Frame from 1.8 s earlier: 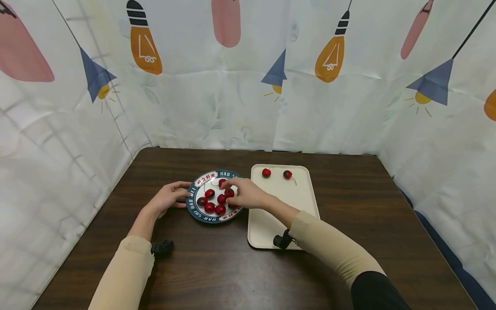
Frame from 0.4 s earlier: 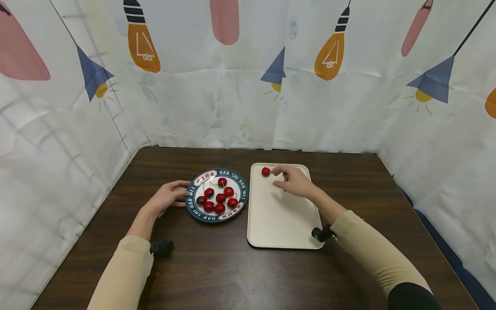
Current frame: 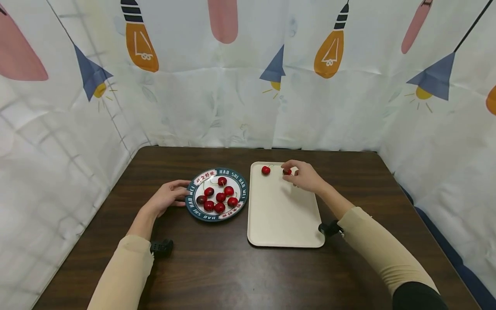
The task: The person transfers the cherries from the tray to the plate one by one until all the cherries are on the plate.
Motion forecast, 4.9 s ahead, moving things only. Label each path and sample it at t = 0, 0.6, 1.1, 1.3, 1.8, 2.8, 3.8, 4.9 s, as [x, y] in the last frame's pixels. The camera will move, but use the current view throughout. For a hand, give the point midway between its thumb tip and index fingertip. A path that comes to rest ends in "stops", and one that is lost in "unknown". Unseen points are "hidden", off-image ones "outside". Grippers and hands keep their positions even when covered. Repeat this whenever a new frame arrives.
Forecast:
dark red cherry with green stem: [287, 171] [287, 171] [287, 172] [286, 173] [286, 175] [286, 176] [276, 176] [262, 180]
right hand: [275, 173] [282, 170] [279, 172] [279, 174] [280, 176] [278, 178] [267, 178] [252, 182]

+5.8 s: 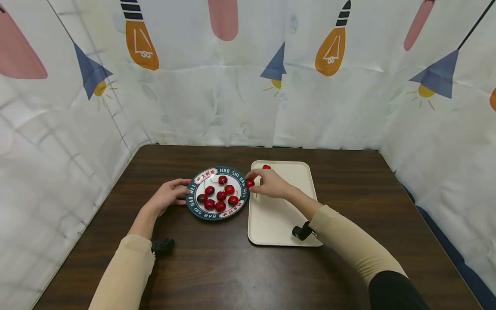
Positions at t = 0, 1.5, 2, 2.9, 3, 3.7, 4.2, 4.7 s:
dark red cherry with green stem: [250, 183] [225, 188] stops
right hand: [240, 186] [221, 193] [225, 188] [248, 181] [252, 178] [263, 169] [259, 171] [258, 177]

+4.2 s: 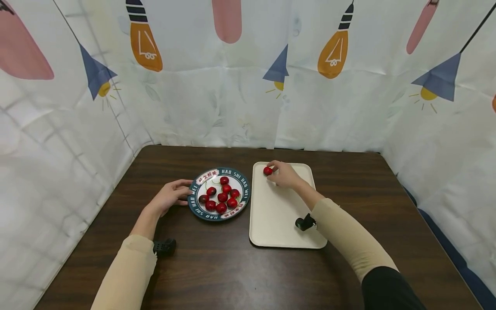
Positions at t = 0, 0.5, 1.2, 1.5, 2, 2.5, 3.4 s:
bright red cherry: [267, 171] [268, 176] [267, 176] [260, 177] [249, 181] [241, 184] [230, 189]
right hand: [260, 173] [259, 179] [257, 179] [250, 180] [240, 185] [231, 187] [221, 192]

